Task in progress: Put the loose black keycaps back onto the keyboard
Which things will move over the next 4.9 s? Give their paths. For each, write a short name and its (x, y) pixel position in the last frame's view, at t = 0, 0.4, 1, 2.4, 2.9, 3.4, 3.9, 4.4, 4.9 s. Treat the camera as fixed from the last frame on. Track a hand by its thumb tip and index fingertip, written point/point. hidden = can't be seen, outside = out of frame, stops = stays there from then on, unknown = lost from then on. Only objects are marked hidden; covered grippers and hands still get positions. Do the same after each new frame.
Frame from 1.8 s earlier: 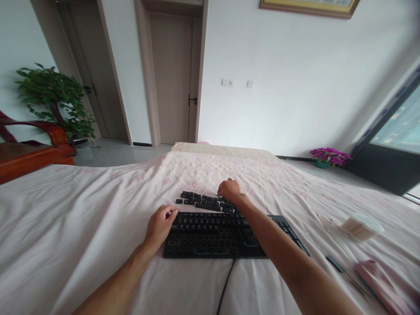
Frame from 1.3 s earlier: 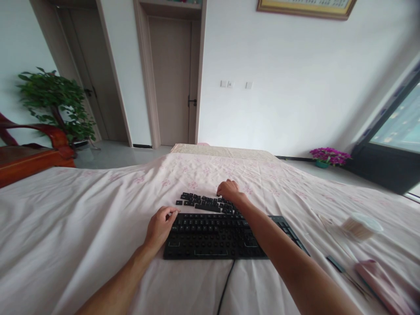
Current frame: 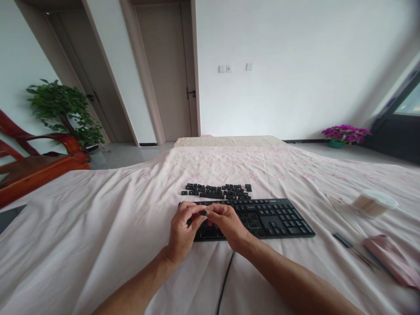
small black keycap: (204, 213) (203, 211) (204, 214) (203, 213) (204, 214) (205, 212) (205, 213) (225, 192) (226, 212)
left hand: (202, 215)/(204, 208) (200, 213)/(205, 208) (205, 216)/(206, 210) (206, 217)/(204, 216) (206, 218)/(205, 217) (205, 211)/(204, 213) (205, 210)/(204, 212) (193, 204)/(195, 201) (184, 204)/(186, 199)
right hand: (204, 210)/(204, 218) (207, 209)/(204, 215) (208, 211)/(208, 220) (206, 211)/(206, 219) (205, 212)/(208, 222) (209, 211)/(208, 217) (207, 217)/(202, 210) (227, 195)/(223, 192) (228, 213)/(224, 211)

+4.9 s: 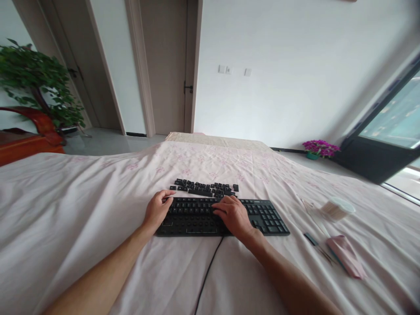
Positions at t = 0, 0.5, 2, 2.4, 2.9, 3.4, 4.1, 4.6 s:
small black keycap: hidden hidden hidden hidden hidden (216, 184) (219, 207) (218, 208)
right hand: (215, 210)/(212, 207) (213, 212)/(212, 212) (228, 184)/(224, 183) (221, 182)/(217, 182) (217, 182)/(217, 181) (217, 183)/(216, 181) (221, 206)/(218, 205) (219, 211)/(216, 209)

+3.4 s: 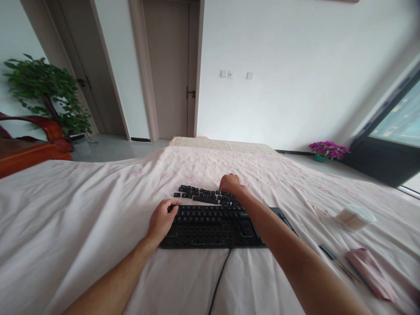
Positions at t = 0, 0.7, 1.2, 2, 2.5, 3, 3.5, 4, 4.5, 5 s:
small black keycap: (221, 190) (226, 216) (225, 217) (225, 219) (225, 219) hidden hidden hidden hidden hidden
right hand: (223, 190)/(222, 187) (228, 216)/(225, 214) (226, 220)/(223, 219) (227, 221)/(224, 222) (225, 221)/(224, 224) (232, 229)/(224, 226) (234, 192)/(229, 192) (228, 188)/(227, 188) (225, 186)/(224, 186) (223, 184)/(222, 185)

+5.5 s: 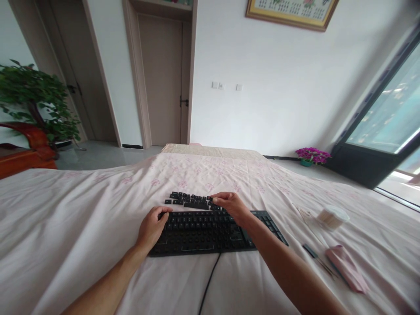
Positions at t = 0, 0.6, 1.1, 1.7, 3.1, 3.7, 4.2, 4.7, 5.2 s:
small black keycap: (211, 199) (188, 219) (190, 222) (220, 213) hidden hidden hidden hidden hidden
right hand: (213, 200)/(211, 200) (191, 221)/(187, 219) (193, 222)/(186, 225) (222, 214)/(220, 211) (224, 227)/(220, 230) (228, 228)/(220, 228) (234, 194)/(230, 193) (223, 195)/(220, 195) (221, 195)/(219, 195)

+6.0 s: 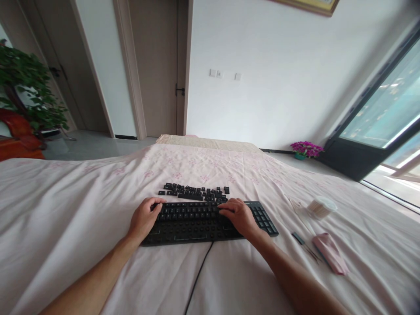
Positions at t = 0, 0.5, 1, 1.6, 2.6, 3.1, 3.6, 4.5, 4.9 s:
small black keycap: hidden hidden hidden hidden (219, 188) (219, 188) (218, 188) (221, 186) (225, 212)
right hand: (221, 209)/(218, 208) (220, 214)/(217, 212) (220, 215)/(217, 216) (220, 215)/(218, 215) (228, 218)/(220, 218) (226, 187)/(222, 186) (220, 188)/(219, 186) (222, 185)/(221, 185) (226, 213)/(223, 212)

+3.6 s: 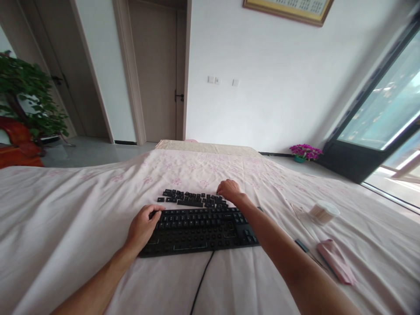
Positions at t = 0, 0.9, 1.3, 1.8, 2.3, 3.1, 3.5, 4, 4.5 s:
small black keycap: (218, 193) (220, 191) (225, 219) (223, 220) hidden hidden hidden hidden hidden
right hand: (220, 193)/(219, 192) (222, 190)/(221, 191) (226, 220)/(224, 219) (226, 223)/(224, 224) (228, 226)/(224, 226) (233, 198)/(229, 196) (228, 197)/(225, 195) (229, 199)/(226, 198) (232, 193)/(226, 188)

